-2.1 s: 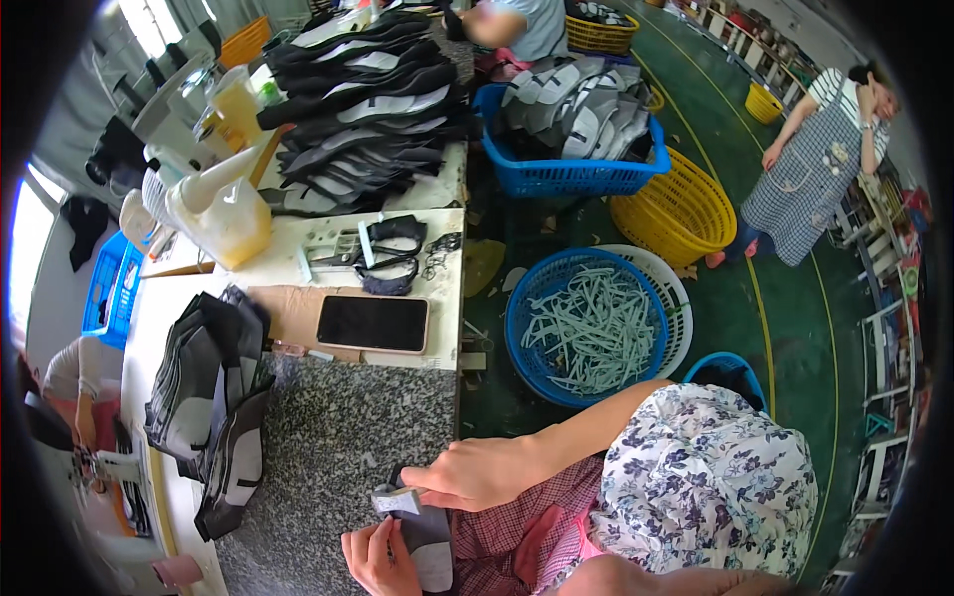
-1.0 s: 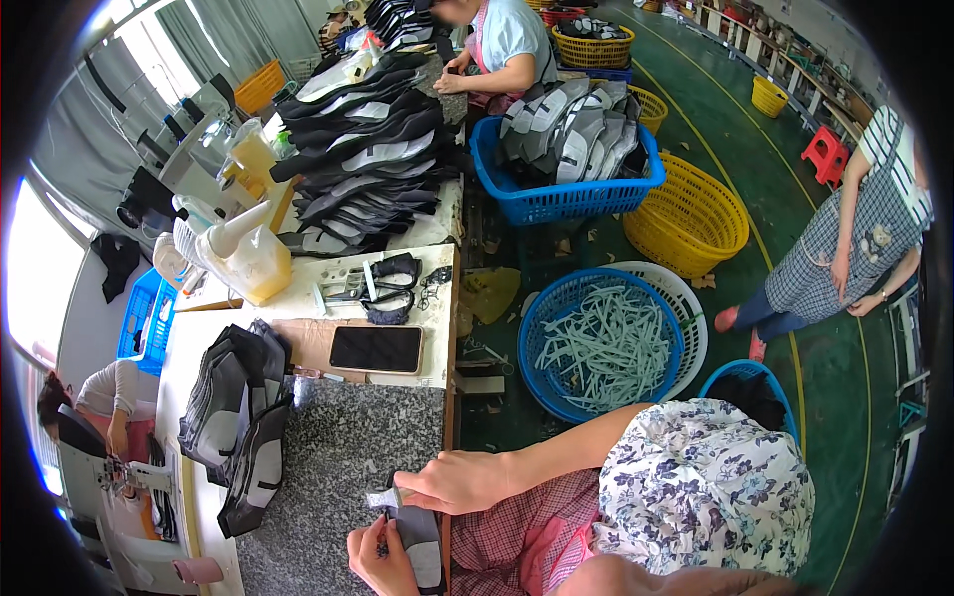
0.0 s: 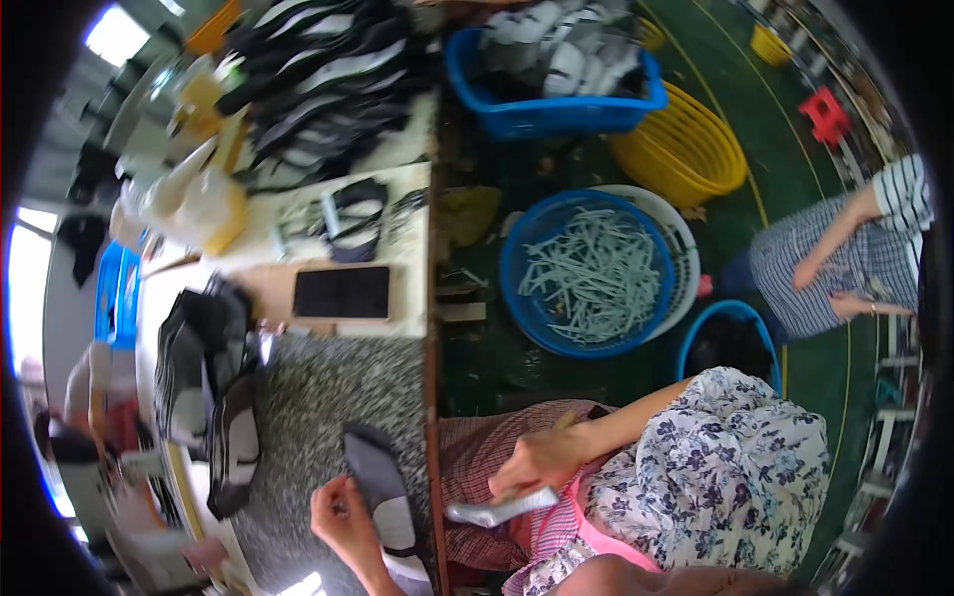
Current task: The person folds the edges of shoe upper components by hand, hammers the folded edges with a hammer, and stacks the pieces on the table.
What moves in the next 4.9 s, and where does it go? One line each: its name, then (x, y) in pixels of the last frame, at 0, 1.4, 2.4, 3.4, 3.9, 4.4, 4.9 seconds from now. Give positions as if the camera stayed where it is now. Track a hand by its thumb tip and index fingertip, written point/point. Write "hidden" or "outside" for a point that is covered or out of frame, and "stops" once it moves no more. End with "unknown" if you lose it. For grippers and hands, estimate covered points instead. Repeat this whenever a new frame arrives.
hammer with wooden handle: (504, 507) (474, 484) (488, 480) (489, 476) (496, 479) (511, 495) (398, 462)
black and grey shoe upper piece: (392, 519) (347, 502) (389, 545) (389, 545) (389, 545) (389, 545) (415, 519)
left hand: (350, 483)/(345, 481) (396, 436)/(347, 386) outside unknown
right hand: (517, 503)/(506, 499) (473, 514)/(466, 495) (499, 482)/(483, 471) (495, 476)/(485, 462) (503, 479)/(492, 466) (526, 502)/(521, 490) (415, 476)/(398, 468)

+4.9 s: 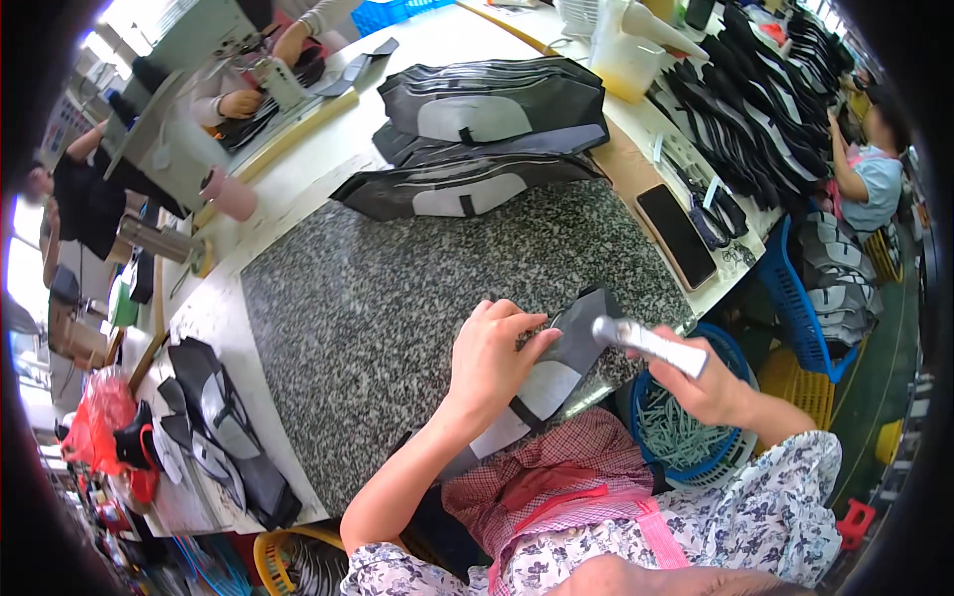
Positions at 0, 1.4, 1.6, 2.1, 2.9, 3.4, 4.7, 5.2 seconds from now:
hammer with wooden handle: (650, 346) (624, 315) (607, 332) (600, 333) (613, 358) (604, 392) (568, 392) (566, 414)
black and grey shoe upper piece: (534, 395) (558, 392) (551, 405) (553, 405) (563, 404) (551, 423) (537, 439) (537, 446)
left hand: (549, 334)/(543, 319) (552, 356)/(557, 333) (552, 357)/(554, 339) (548, 372)/(550, 363) (534, 403)/(542, 374) (519, 421)/(532, 397) (505, 439)/(498, 429) (495, 454)/(493, 442)
right hand: (652, 365)/(636, 349) (628, 339)/(612, 317) (626, 345)/(608, 322) (617, 344)/(615, 323) (609, 385)/(611, 358) (605, 401)/(599, 375) (574, 408)/(568, 390) (558, 431)/(552, 411)

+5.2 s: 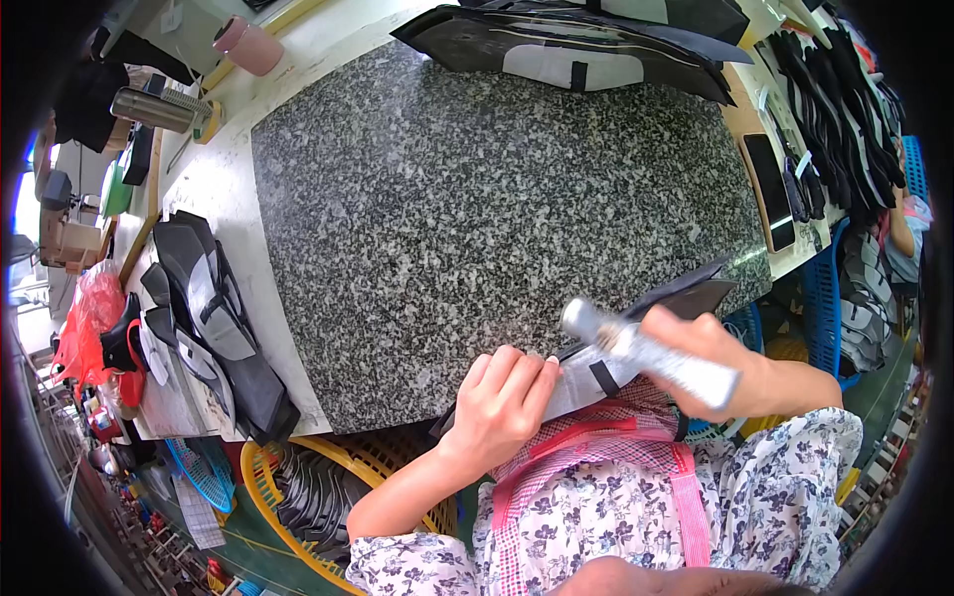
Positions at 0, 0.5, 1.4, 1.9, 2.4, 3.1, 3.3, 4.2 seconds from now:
hammer with wooden handle: (648, 353) (614, 365) (688, 309) (640, 343) (672, 323) (651, 338) (628, 332) (655, 285)
black and grey shoe upper piece: (593, 378) (589, 384) (661, 300) (673, 285) (668, 292) (667, 291) (666, 286) (638, 321)
left hand: (547, 381)/(550, 368) (532, 392)/(544, 369) (587, 352)/(596, 319) (566, 359)/(574, 331) (563, 355)/(561, 336) (557, 356)/(551, 345) (557, 359)/(552, 347) (598, 372)/(614, 334)
right hand: (637, 371)/(634, 346) (633, 378)/(628, 351) (676, 341)/(676, 311) (665, 348)/(657, 322) (660, 359)/(655, 326) (643, 364)/(643, 329) (635, 358)/(632, 327) (660, 312)/(642, 306)

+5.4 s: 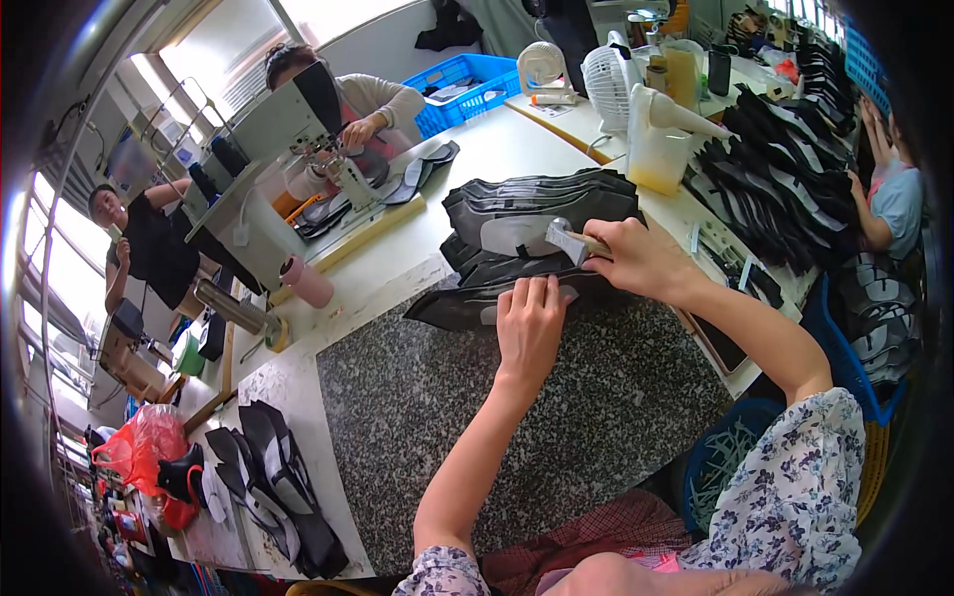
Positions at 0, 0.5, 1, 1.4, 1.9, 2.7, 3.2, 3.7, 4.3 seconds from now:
hammer with wooden handle: (577, 243) (601, 258) (555, 268) (553, 236) (566, 211) (677, 349) (673, 365) (681, 375) (666, 365)
black and grey shoe upper piece: (489, 311) (524, 327) (490, 352) (337, 486) (427, 537) (529, 511) (552, 493) stops
left hand: (569, 300)/(554, 279) (622, 347)/(579, 353) (504, 393)/(497, 404) (222, 542)/(221, 527) (466, 495)/(471, 492) (641, 469)/(632, 469) (640, 488)/(634, 480) outside outside
right hand: (588, 266)/(595, 247) (569, 307)/(586, 284) (552, 318)/(560, 296) (562, 253)/(566, 245) (576, 223)/(570, 209) (656, 360)/(652, 357) (661, 375)/(654, 376) (661, 379)/(654, 381) (643, 373)/(634, 372)

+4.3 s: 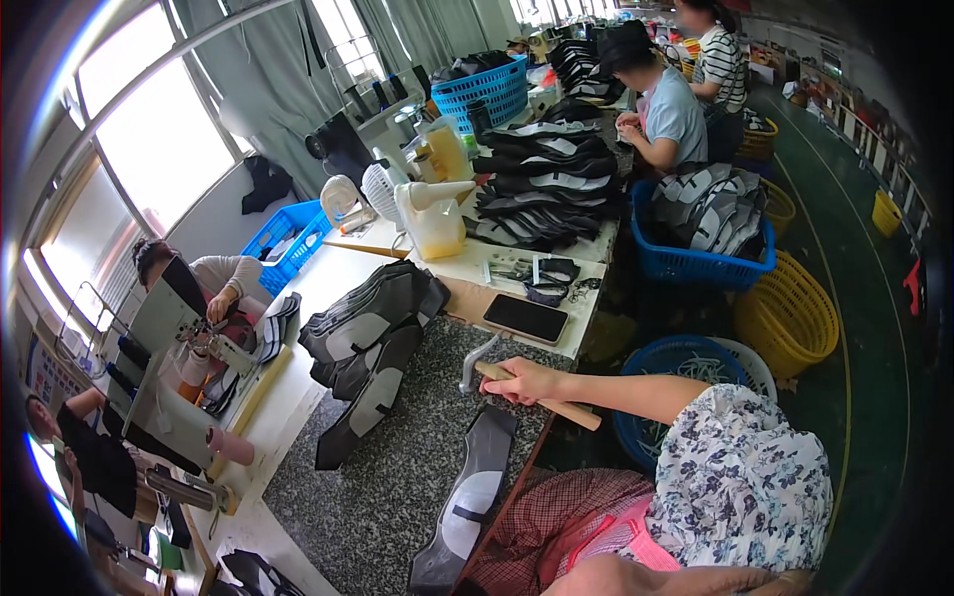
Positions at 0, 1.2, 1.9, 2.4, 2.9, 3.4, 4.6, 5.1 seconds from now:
hammer with wooden handle: (499, 374) (496, 375) (484, 365) (495, 359) (516, 352) (508, 414) (507, 425) (509, 438)
black and grey shoe upper piece: (468, 507) (468, 507) (468, 507) (468, 507) (468, 507) (493, 521) (507, 511) (502, 520)
left hand: outside outside outside outside (459, 467)/(461, 463) (478, 451)/(474, 445) (482, 481)/(478, 462) (482, 474)/(475, 465)
right hand: (483, 389)/(481, 393) (471, 384)/(484, 382) (468, 375)/(476, 382) (484, 375)/(484, 382) (508, 355)/(503, 375) (515, 413)/(503, 421) (515, 430)/(504, 421) (518, 439)/(507, 436)

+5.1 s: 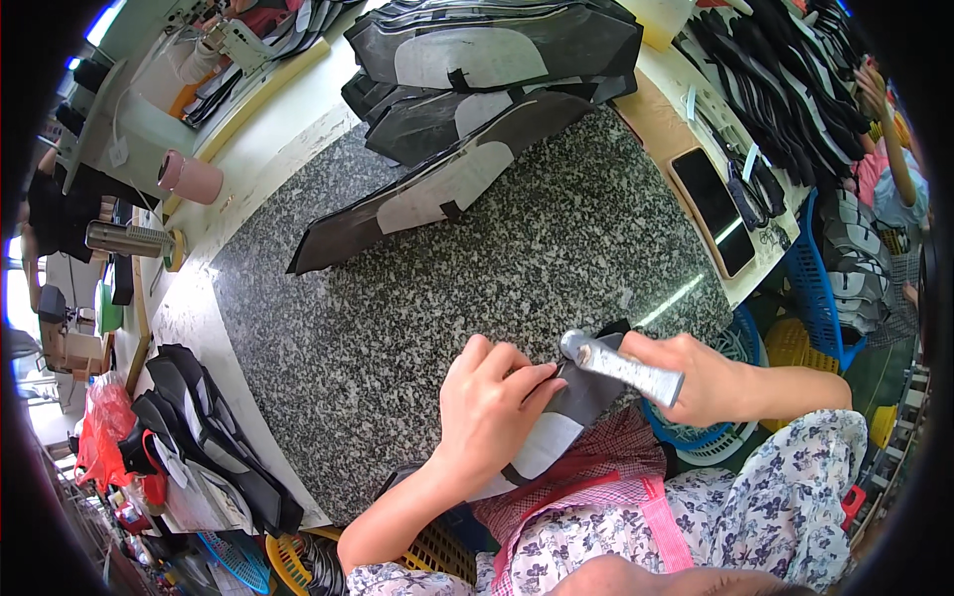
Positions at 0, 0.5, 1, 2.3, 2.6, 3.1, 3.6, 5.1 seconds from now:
hammer with wooden handle: (622, 367) (635, 351) (605, 391) (663, 324) (647, 326) (660, 358) (614, 379) (628, 379)
black and grey shoe upper piece: (534, 450) (558, 433) (556, 446) (562, 429) (579, 407) (593, 402) (588, 414) (618, 357)
left hand: (550, 384)/(550, 368) (546, 404)/(558, 372) (545, 406)/(550, 391) (539, 413)/(548, 387) (566, 386)/(563, 371) (559, 409)/(569, 370) (545, 433)/(550, 402) (562, 417)/(562, 391)
right hand: (633, 381)/(621, 362) (643, 375)/(631, 355) (626, 396)/(627, 375) (647, 364)/(643, 353) (662, 347)/(659, 335) (654, 382)/(651, 364) (644, 388)/(630, 374) (653, 397)/(637, 378)

